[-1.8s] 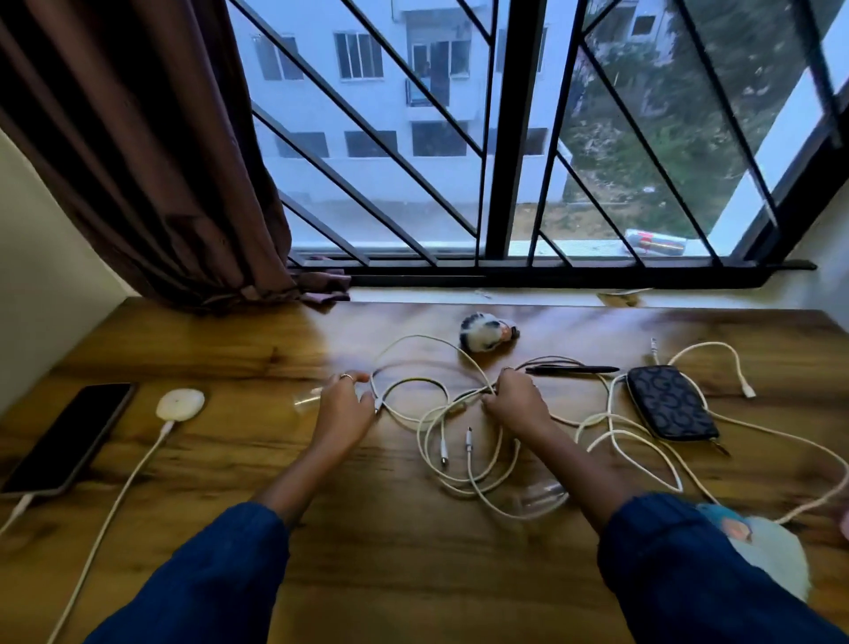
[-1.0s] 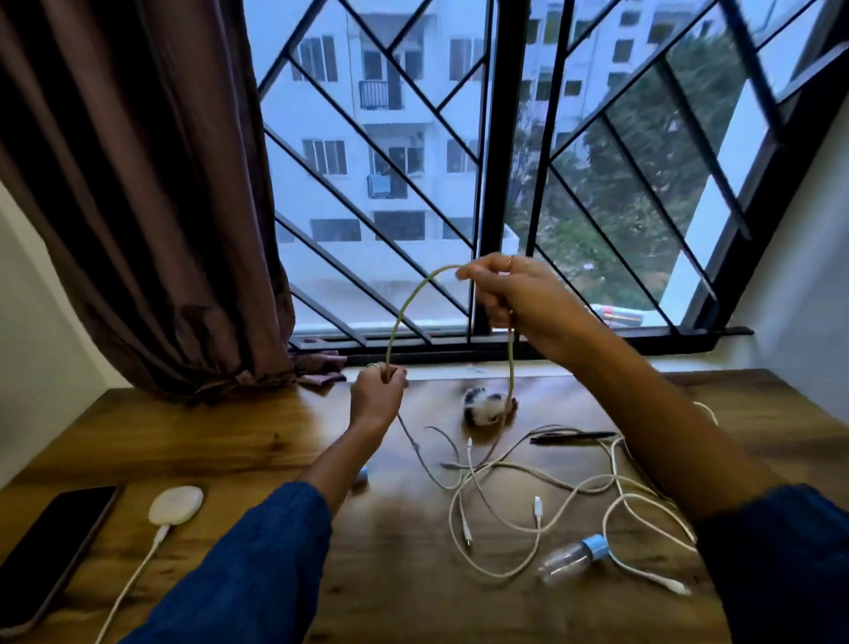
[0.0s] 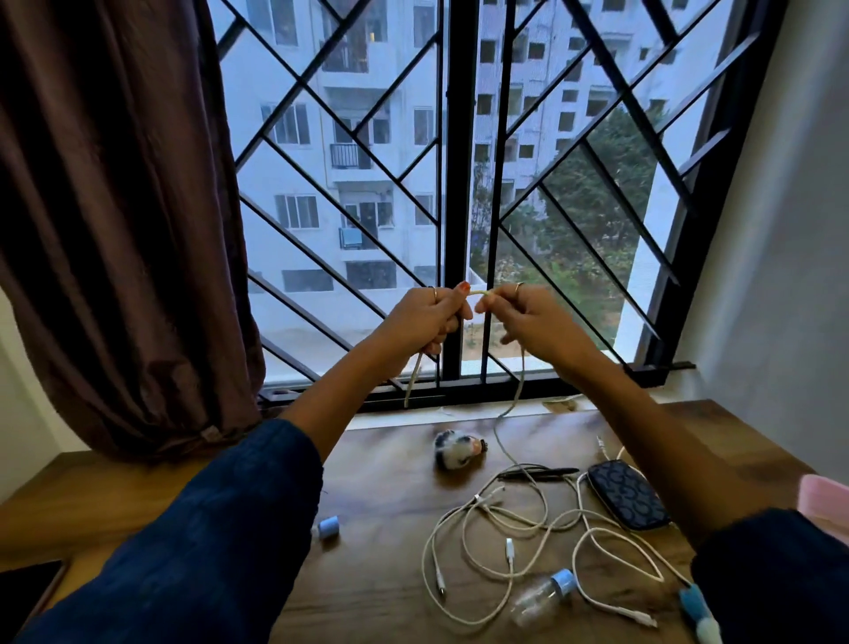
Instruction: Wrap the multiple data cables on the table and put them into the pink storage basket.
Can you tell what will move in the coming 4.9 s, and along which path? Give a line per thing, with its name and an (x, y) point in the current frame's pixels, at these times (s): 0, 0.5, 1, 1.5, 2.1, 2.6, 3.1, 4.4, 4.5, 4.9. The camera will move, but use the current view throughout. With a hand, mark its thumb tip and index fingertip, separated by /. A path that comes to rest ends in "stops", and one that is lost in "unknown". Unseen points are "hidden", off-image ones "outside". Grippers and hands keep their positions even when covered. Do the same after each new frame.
cream data cable: (483, 293) (557, 241) (494, 255) (482, 321) (600, 282) (684, 281) (638, 246) (640, 222) (638, 214) (638, 229)
left hand: (467, 285)/(469, 321) (424, 348)/(432, 371) (441, 234)/(479, 226) (486, 248)/(486, 209) (592, 257)/(634, 285) (663, 220)/(706, 229) (658, 187)/(662, 169) (650, 176)/(701, 186) (650, 169)/(696, 171) (659, 195)/(684, 182)
right hand: (489, 290)/(478, 305) (589, 236)/(567, 247) (528, 341)/(528, 357) (502, 404)/(492, 418) (639, 232)/(632, 260) (664, 247)/(650, 289) (612, 336)/(599, 324) (662, 226)/(640, 231) (650, 245)/(628, 251) (626, 309)/(602, 304)

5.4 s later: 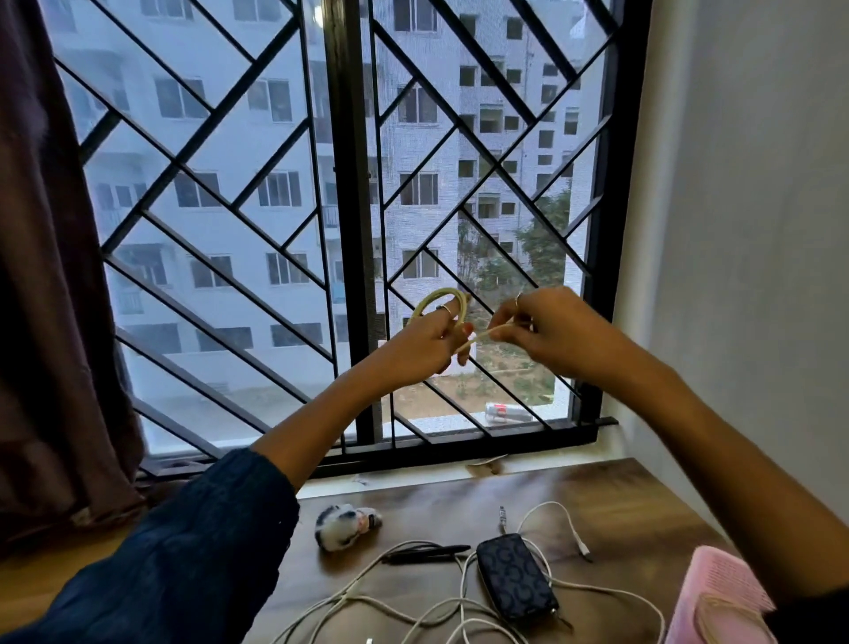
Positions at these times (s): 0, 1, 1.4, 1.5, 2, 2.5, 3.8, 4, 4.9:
cream data cable: (444, 312) (468, 325) (472, 334) (470, 337) (478, 350) (477, 347) (652, 495) (690, 532) outside
left hand: (469, 319)/(473, 308) (442, 279)/(485, 294) (439, 295)/(469, 316) (437, 295)/(464, 318) (449, 308)/(464, 334) (445, 300)/(463, 324) (612, 484)/(641, 501) (643, 518)/(675, 532) (717, 633)/(726, 642)
right hand: (488, 327)/(488, 329) (489, 327)/(471, 330) (498, 328)/(475, 329) (495, 322)/(473, 329) (468, 351)/(481, 349) (475, 376)/(465, 362) (679, 500)/(669, 488) (711, 544)/(705, 529) outside

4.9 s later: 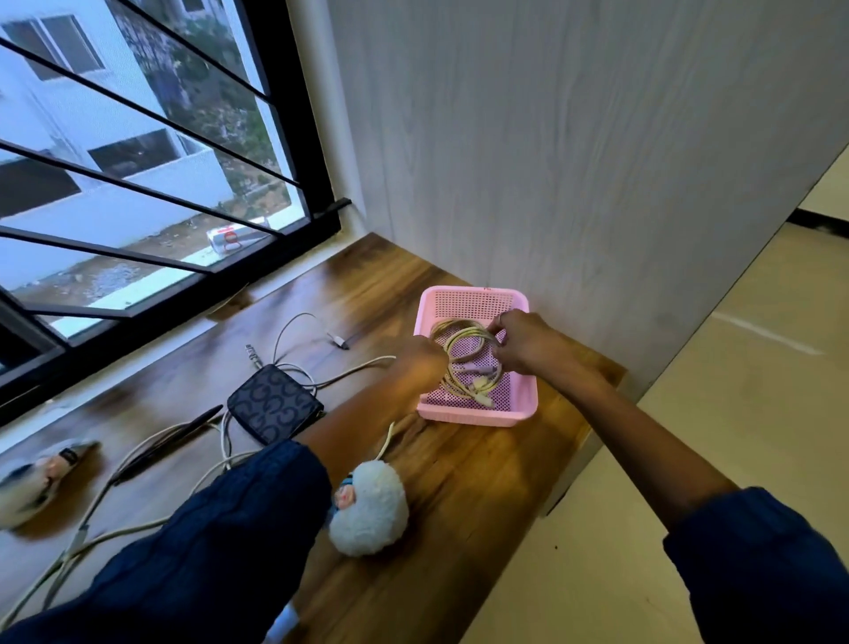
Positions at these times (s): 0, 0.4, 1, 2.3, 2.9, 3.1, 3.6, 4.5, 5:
cream data cable: (471, 365) (471, 384) (464, 382) stops
cream data cable: (77, 538) (77, 538) (77, 538) (95, 598) (69, 612) (12, 613) outside outside outside
left hand: (440, 355)/(447, 356) (446, 381)/(441, 373) (421, 339)/(426, 341) outside outside outside outside unknown
right hand: (489, 353)/(487, 332) (474, 367)/(478, 356) (471, 348)/(466, 330) (70, 610)/(94, 561) outside outside outside outside outside

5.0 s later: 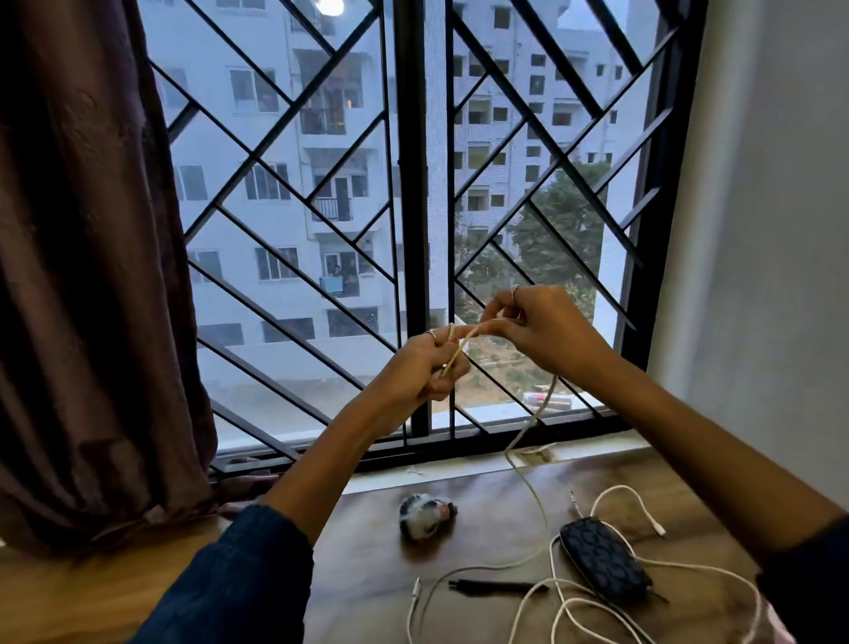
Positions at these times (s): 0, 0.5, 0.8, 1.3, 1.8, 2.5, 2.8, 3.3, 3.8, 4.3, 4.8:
cream data cable: (478, 339) (452, 315) (447, 312) (407, 241) (459, 291) (474, 299) (494, 297) (449, 278) (472, 319) (541, 329) (592, 327)
left hand: (457, 339)/(486, 336) (440, 295)/(476, 322) (444, 253)/(478, 237) (432, 230)/(441, 198) (452, 267)/(482, 291) (493, 264)/(544, 287) (518, 264)/(551, 250) (487, 293)/(489, 246) (505, 330)/(510, 330) (553, 314)/(579, 363) (577, 269)/(585, 318)
right hand: (478, 325)/(483, 326) (464, 297)/(448, 297) (459, 322)/(443, 322) (467, 359)/(450, 353) (497, 253)/(490, 253) (492, 286)/(476, 298) (476, 328)/(464, 353) (493, 402)/(473, 385) (513, 359)/(500, 347) (564, 310)/(559, 303) (586, 342)/(567, 333)

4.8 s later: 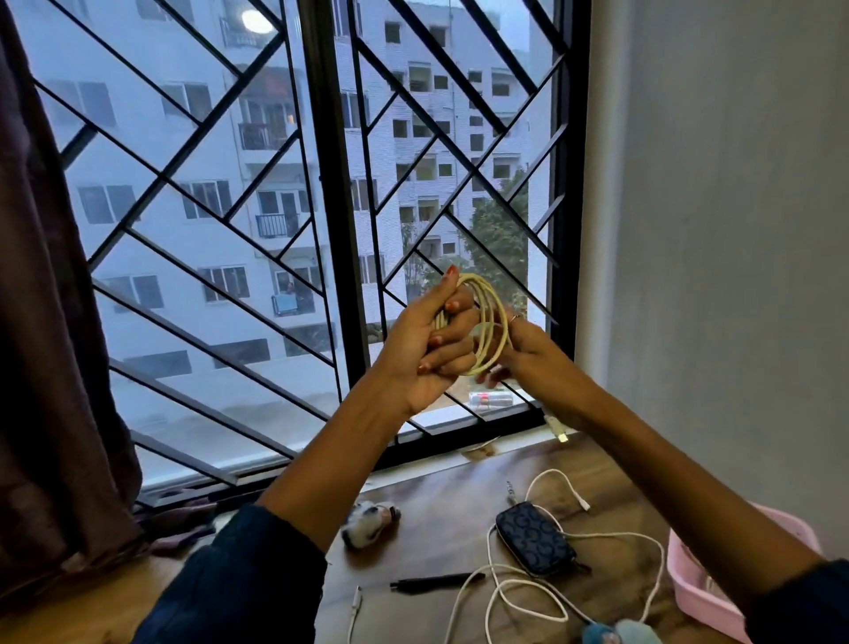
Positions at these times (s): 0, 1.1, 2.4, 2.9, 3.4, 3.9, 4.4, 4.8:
cream data cable: (475, 323) (580, 392) (629, 431) (656, 481) (734, 529) (740, 564) (747, 586) (729, 578)
left hand: (455, 272)/(457, 315) (537, 353)/(564, 372) (589, 414)/(603, 427) (621, 468)/(642, 477) (719, 537)/(702, 512) (755, 600)/(710, 560) (721, 597)/(699, 578) (717, 552)/(691, 530)
right hand: (480, 337)/(462, 331) (597, 405)/(571, 407) (638, 446)/(632, 443) (670, 493)/(660, 488) (751, 539)/(748, 518) (763, 585)/(746, 558) (748, 598)/(747, 571) (729, 556)/(727, 537)

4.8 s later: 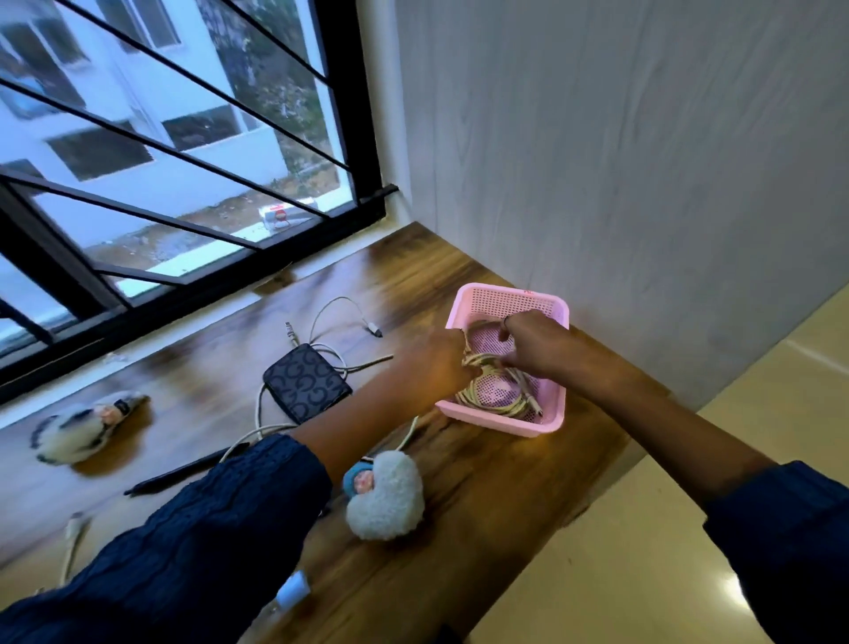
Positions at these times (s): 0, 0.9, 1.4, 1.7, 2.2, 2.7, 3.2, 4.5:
white data cable: (259, 412) (259, 412) (275, 448) (267, 440) (188, 332) outside outside hidden
left hand: (478, 365)/(462, 343) (235, 369)/(237, 372) (231, 372)/(235, 364) (218, 362)/(225, 353) (139, 295)/(122, 264) outside unknown
right hand: (494, 359)/(498, 338) (348, 347)/(348, 340) (315, 321)/(316, 326) (303, 292)/(292, 299) (121, 111)/(114, 158) outside outside unknown

